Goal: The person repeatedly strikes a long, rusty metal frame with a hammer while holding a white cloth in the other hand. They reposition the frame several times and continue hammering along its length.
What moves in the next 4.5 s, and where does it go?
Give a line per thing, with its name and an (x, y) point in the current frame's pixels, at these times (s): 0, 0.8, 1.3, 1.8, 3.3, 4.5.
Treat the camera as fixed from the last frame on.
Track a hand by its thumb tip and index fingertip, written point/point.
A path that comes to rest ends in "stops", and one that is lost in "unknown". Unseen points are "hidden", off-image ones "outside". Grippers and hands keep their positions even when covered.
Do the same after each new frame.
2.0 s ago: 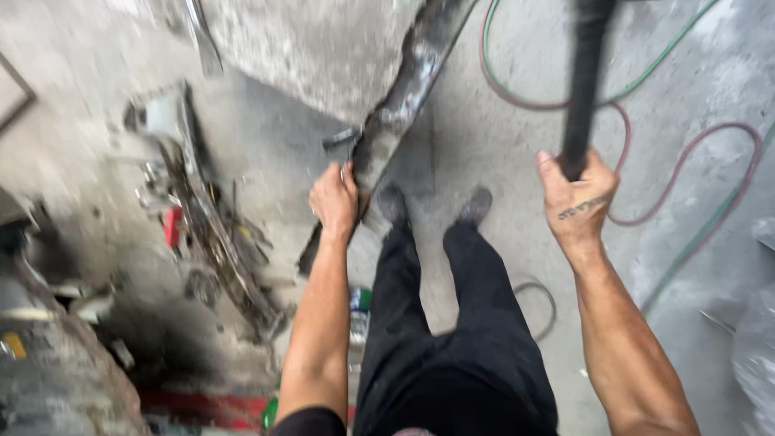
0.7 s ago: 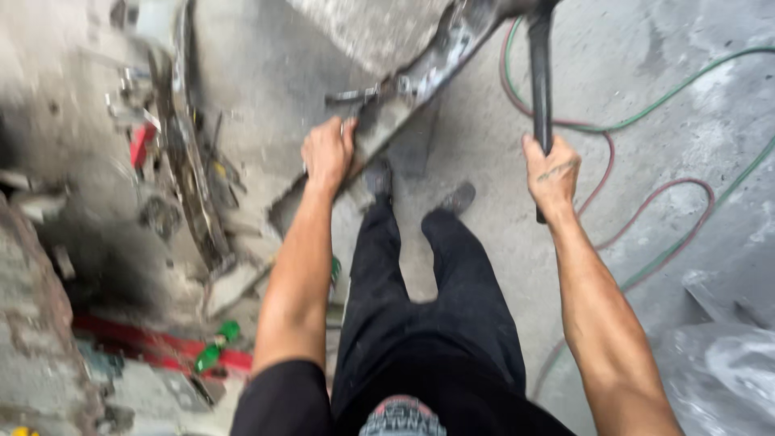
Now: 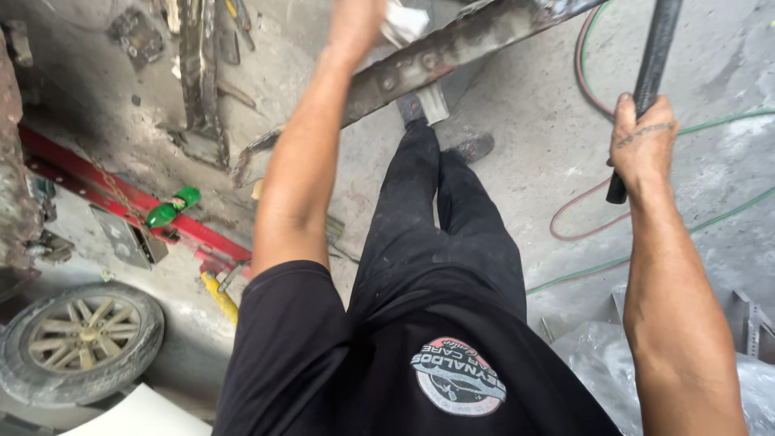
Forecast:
ball-peen hammer: (654, 61) (635, 45) (616, 64) (664, 110) (671, 156) (679, 135)
long rusty metal frame: outside outside (532, 8) (496, 24) (490, 30) (491, 32)
white cloth: (372, 52) (341, 84) (328, 97) (299, 106) (280, 115) (281, 110)
right hand: (624, 94)/(632, 114) (599, 90)/(603, 108) (583, 115)/(587, 116) (601, 168)/(597, 179) (593, 158)/(580, 168) (603, 155)/(589, 169)

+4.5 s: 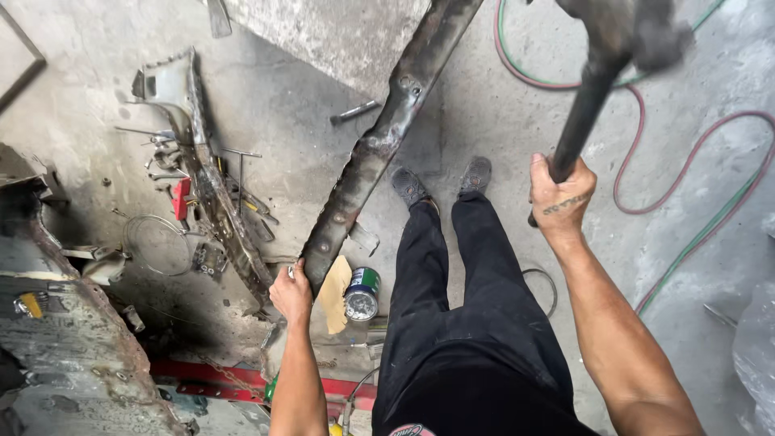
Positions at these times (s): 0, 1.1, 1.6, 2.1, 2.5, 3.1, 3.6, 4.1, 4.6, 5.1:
ball-peen hammer: (590, 103) (593, 121) (477, 101) (478, 110) (482, 115) (505, 137) (450, 106) (544, 154) (467, 125) (479, 91)
long rusty metal frame: (385, 136) (384, 136) (385, 134) (380, 143) (380, 143) (380, 143) (384, 138) (366, 146) (368, 136) (376, 135)
white cloth: (291, 271) (286, 270) (285, 267) (256, 260) (239, 340) (191, 244) (356, 146) (339, 155) (334, 148) (342, 149)
left hand: (300, 259)/(295, 273) (296, 258)/(289, 274) (298, 253)/(291, 268) (238, 263)/(240, 269) (187, 343)/(195, 352) (173, 236)/(178, 237) (364, 153)/(346, 144) (346, 157)/(334, 170) (340, 148)/(328, 158) (348, 153)/(338, 161)
right hand: (539, 159)/(539, 175) (535, 145)/(540, 165) (480, 142)/(499, 142) (475, 146)/(493, 147) (482, 141)/(497, 141) (496, 146)/(510, 146) (452, 145)/(467, 141) (495, 206)/(496, 215) (450, 174)/(455, 180) (458, 137)/(460, 141)

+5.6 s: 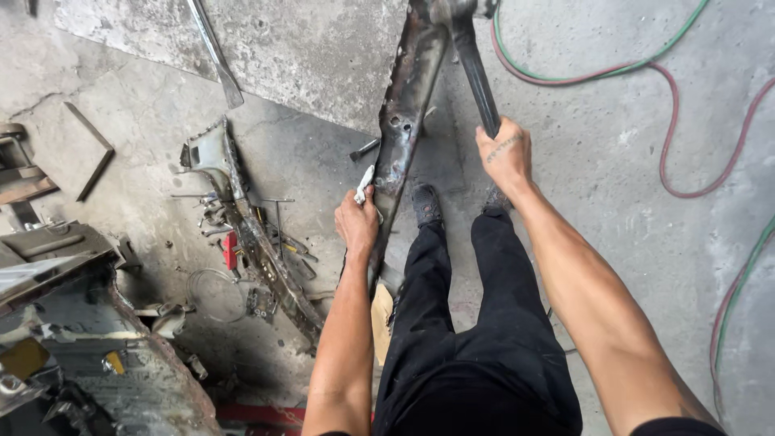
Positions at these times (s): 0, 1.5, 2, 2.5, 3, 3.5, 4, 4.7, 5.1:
ball-peen hammer: (481, 87) (532, 134) (530, 107) (515, 82) (510, 66) (532, 122) (540, 168) (466, 134) (491, 120)
white cloth: (363, 185) (373, 172) (376, 167) (374, 169) (372, 171) (359, 180) (355, 182) (358, 177) (364, 175)
left hand: (369, 186)/(361, 202) (377, 176)/(368, 190) (379, 174)/(371, 185) (377, 177)/(369, 187) (376, 180)/(368, 192) (364, 184)/(359, 195) stops
right hand: (478, 124)/(488, 134) (516, 169)/(527, 177) (521, 147)/(533, 154) (519, 127)/(533, 126) (515, 107)/(530, 109) (508, 143)/(520, 164) (498, 170)/(503, 169) (480, 157)/(491, 152) (502, 132)/(517, 123)

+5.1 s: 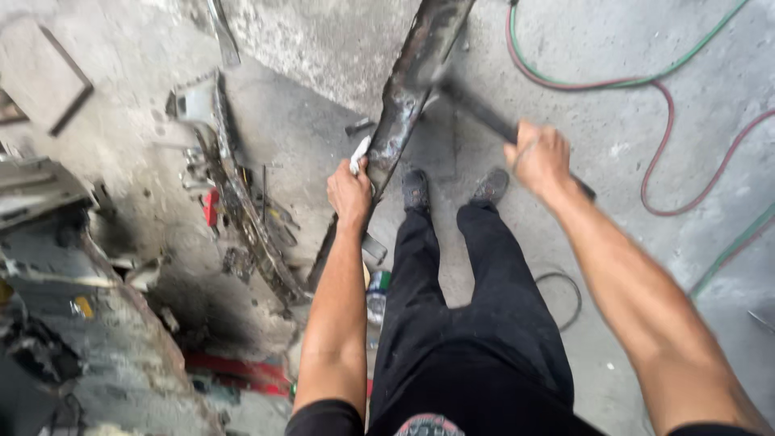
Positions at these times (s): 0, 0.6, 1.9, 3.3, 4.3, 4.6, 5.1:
ball-peen hammer: (494, 121) (526, 46) (616, 241) (640, 118) (615, 145) (617, 148) (644, 138)
long rusty metal frame: (387, 145) (392, 136) (378, 94) (354, 92) (317, 78) (327, 81) (330, 66)
white cloth: (360, 155) (359, 155) (333, 134) (346, 253) (295, 245) (314, 243) (294, 240)
left hand: (363, 160)/(354, 172) (363, 157)/(355, 171) (337, 113)/(337, 136) (306, 270)/(319, 263) (271, 244)/(272, 238) (289, 248)/(291, 240) (265, 242)/(270, 234)
right hand: (503, 135)/(519, 129) (552, 93)/(566, 85) (599, 259)/(612, 268) (631, 140)/(647, 143) (607, 164)/(619, 173) (620, 174)/(635, 180) (660, 173)/(671, 176)

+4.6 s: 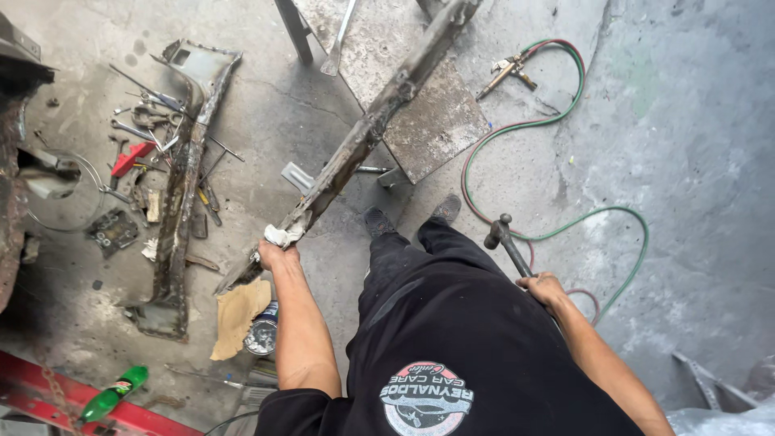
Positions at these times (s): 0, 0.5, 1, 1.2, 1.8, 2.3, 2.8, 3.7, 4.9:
ball-peen hammer: (518, 263) (534, 263) (511, 263) (508, 260) (494, 242) (496, 241) (492, 242) (504, 257) (496, 167)
long rusty metal frame: (369, 127) (379, 120) (373, 122) (379, 116) (366, 118) (372, 113) (386, 102) (378, 112) (372, 129)
white cloth: (282, 235) (266, 224) (249, 205) (254, 203) (254, 197) (258, 200) (258, 205) (260, 213) (261, 238)
left hand: (258, 228)/(262, 223) (241, 212)/(246, 208) (224, 192)/(222, 192) (226, 189)/(224, 188) (224, 188)/(222, 187) (227, 195)/(226, 195) (227, 195)/(225, 195) (233, 204)/(231, 212) (235, 222)/(239, 214)
right hand: (516, 279)/(521, 287) (537, 286)/(539, 292) (509, 280)/(515, 292) (508, 281)/(517, 290) (512, 285)/(522, 290) (516, 287)/(525, 291) (505, 286)/(513, 289) (502, 280)/(514, 286) (504, 180)/(506, 169)

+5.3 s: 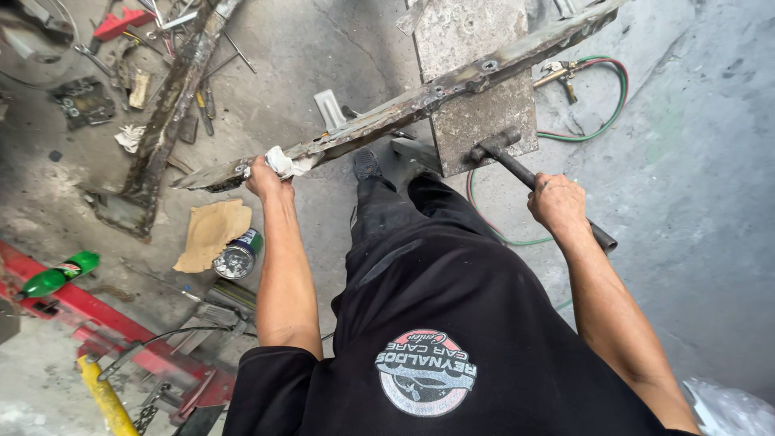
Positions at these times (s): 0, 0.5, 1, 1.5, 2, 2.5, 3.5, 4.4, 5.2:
ball-peen hammer: (530, 182) (535, 176) (533, 182) (521, 198) (511, 203) (517, 197) (523, 198) (540, 169) (549, 175)
long rusty metal frame: (436, 93) (435, 109) (442, 125) (436, 134) (435, 146) (430, 162) (429, 166) (438, 175) (428, 158)
white cloth: (285, 163) (292, 172) (280, 171) (264, 185) (297, 235) (320, 260) (322, 252) (361, 283) (347, 288)
left hand: (259, 150)/(255, 150) (270, 156)/(271, 155) (259, 146)/(262, 144) (239, 155)/(253, 157) (267, 213)/(280, 210) (291, 245)/(299, 239) (295, 240)/(301, 232) (328, 277)/(336, 267) (322, 283)/(326, 270)
right hand: (531, 195)/(540, 188) (541, 186)/(541, 182) (537, 191)/(542, 186) (522, 212)/(523, 201) (505, 212)/(506, 205) (514, 209)/(516, 194) (514, 209)/(519, 206) (550, 186)/(559, 183) (552, 189)/(558, 194)

